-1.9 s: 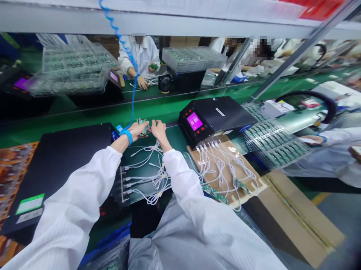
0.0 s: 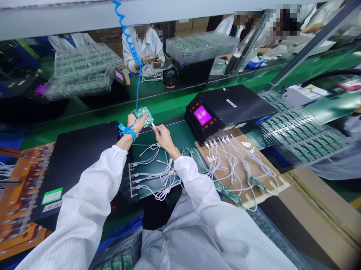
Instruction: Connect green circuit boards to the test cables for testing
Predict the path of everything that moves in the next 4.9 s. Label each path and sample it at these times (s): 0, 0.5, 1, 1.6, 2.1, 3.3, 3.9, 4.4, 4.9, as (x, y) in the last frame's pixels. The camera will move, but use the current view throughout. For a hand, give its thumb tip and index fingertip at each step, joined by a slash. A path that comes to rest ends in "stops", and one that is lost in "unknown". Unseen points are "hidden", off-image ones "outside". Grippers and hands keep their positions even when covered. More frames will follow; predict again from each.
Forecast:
stack of green circuit boards: (143, 117) (151, 120) (158, 123) (158, 122) (158, 121) (158, 120) (158, 121) (157, 120) (145, 118)
white test cable: (153, 147) (157, 147) (161, 145) (161, 145) (161, 145) (160, 145) (159, 145) (159, 145) (155, 145)
right hand: (153, 128)/(151, 131) (160, 127)/(160, 124) (165, 126)/(163, 124) (165, 123)/(164, 124) (165, 123)/(163, 123) (164, 122)/(162, 122) (164, 121)/(162, 121) (163, 121)/(161, 122) (153, 122)/(151, 121)

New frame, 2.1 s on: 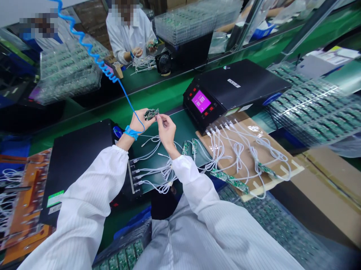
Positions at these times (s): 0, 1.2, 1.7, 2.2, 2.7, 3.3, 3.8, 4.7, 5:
stack of green circuit boards: (152, 114) (151, 113) (152, 114) (151, 113) (138, 112) (133, 116) (132, 113) (131, 109) (131, 109)
white test cable: hidden hidden hidden hidden hidden hidden (156, 151) (156, 136) (156, 136)
left hand: (156, 116)/(150, 119) (156, 115)/(151, 119) (155, 116)/(151, 119) (155, 116)/(150, 119) (143, 115)/(141, 116) (138, 112)/(135, 110) (139, 110)/(134, 110) (139, 106)/(134, 105) (141, 106)/(134, 106)
right hand: (158, 115)/(157, 116) (158, 114)/(156, 115) (157, 114)/(156, 114) (156, 114)/(154, 115) (147, 115)/(145, 115) (142, 136)/(141, 135) (143, 145)/(142, 144) (145, 116)/(147, 117) (145, 117)/(147, 118)

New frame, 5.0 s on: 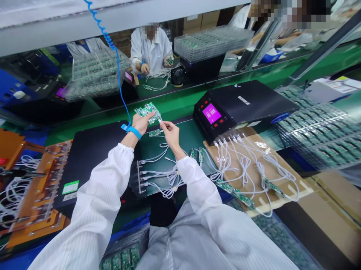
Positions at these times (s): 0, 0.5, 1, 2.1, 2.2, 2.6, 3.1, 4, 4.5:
stack of green circuit boards: (148, 113) (150, 114) (156, 116) (159, 120) (159, 120) (159, 120) (159, 120) (158, 117) (125, 107)
white test cable: (168, 140) (169, 140) (175, 139) (174, 139) (174, 139) (174, 140) (174, 141) (174, 144) (165, 146)
left hand: (157, 112)/(151, 111) (159, 112)/(153, 112) (166, 115)/(161, 114) (168, 115)/(164, 121) (168, 115)/(164, 122) (168, 117)/(163, 123) (170, 118)/(164, 123) (168, 121)/(162, 121) (134, 101)/(130, 104)
right hand: (160, 122)/(160, 123) (162, 121)/(161, 122) (173, 117)/(170, 116) (170, 117)/(168, 118) (169, 117)/(168, 119) (169, 118)/(167, 119) (170, 119)/(168, 120) (163, 133)/(161, 132) (159, 134)/(157, 133)

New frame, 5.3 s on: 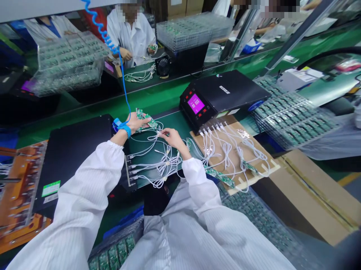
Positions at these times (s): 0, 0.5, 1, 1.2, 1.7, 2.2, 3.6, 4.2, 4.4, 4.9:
stack of green circuit boards: (146, 119) (148, 119) (149, 120) (150, 120) (150, 121) (153, 116) (161, 127) stops
white test cable: (165, 146) (165, 144) (165, 145) (165, 145) (166, 145) (173, 143) (169, 148) stops
left hand: (154, 119)/(146, 116) (156, 119)/(149, 118) (157, 119)/(150, 118) (158, 121)/(150, 119) (160, 123)/(152, 121) (163, 120)/(160, 119) (170, 137)/(166, 134) stops
right hand: (159, 134)/(159, 135) (161, 133)/(161, 133) (161, 133)/(160, 133) (161, 133)/(160, 133) (162, 132)/(160, 132) (171, 130)/(169, 129) (170, 135)/(166, 136) (169, 133)/(165, 134) stops

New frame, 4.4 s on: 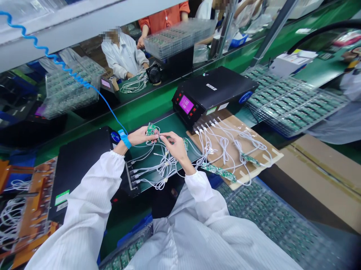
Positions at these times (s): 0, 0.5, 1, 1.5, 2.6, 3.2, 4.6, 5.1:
stack of green circuit boards: (152, 130) (152, 130) (144, 129) (141, 134) (143, 148) (144, 152) (131, 168) (136, 169)
white test cable: (160, 176) (160, 176) (161, 169) (155, 168) (164, 167) (163, 168) (145, 176) (143, 178)
left hand: (161, 137)/(158, 138) (160, 138)/(158, 137) (150, 137)/(148, 133) (152, 134)/(144, 134) (133, 141)/(145, 147) (136, 142)/(142, 146) (123, 169)/(135, 161) (132, 170)/(142, 162)
right hand: (161, 136)/(159, 137) (158, 136)/(158, 138) (163, 157)/(163, 155) (155, 164)/(154, 165) (164, 163)/(162, 164) (162, 165)/(159, 165) (142, 175)/(136, 168) (139, 175)/(137, 173)

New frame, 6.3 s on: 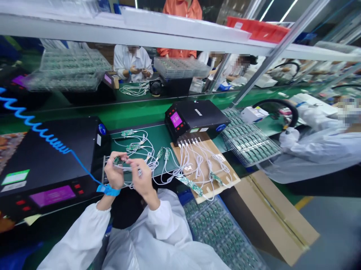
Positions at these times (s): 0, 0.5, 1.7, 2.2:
white test cable: (130, 164) (134, 170) (134, 171) (130, 177)
left hand: (110, 159)/(125, 155) (107, 157)/(120, 160) (102, 181)/(87, 170) (103, 153)/(89, 143)
right hand: (131, 164)/(126, 161) (131, 164)/(128, 164) (135, 159)/(132, 158) (130, 175)/(128, 173)

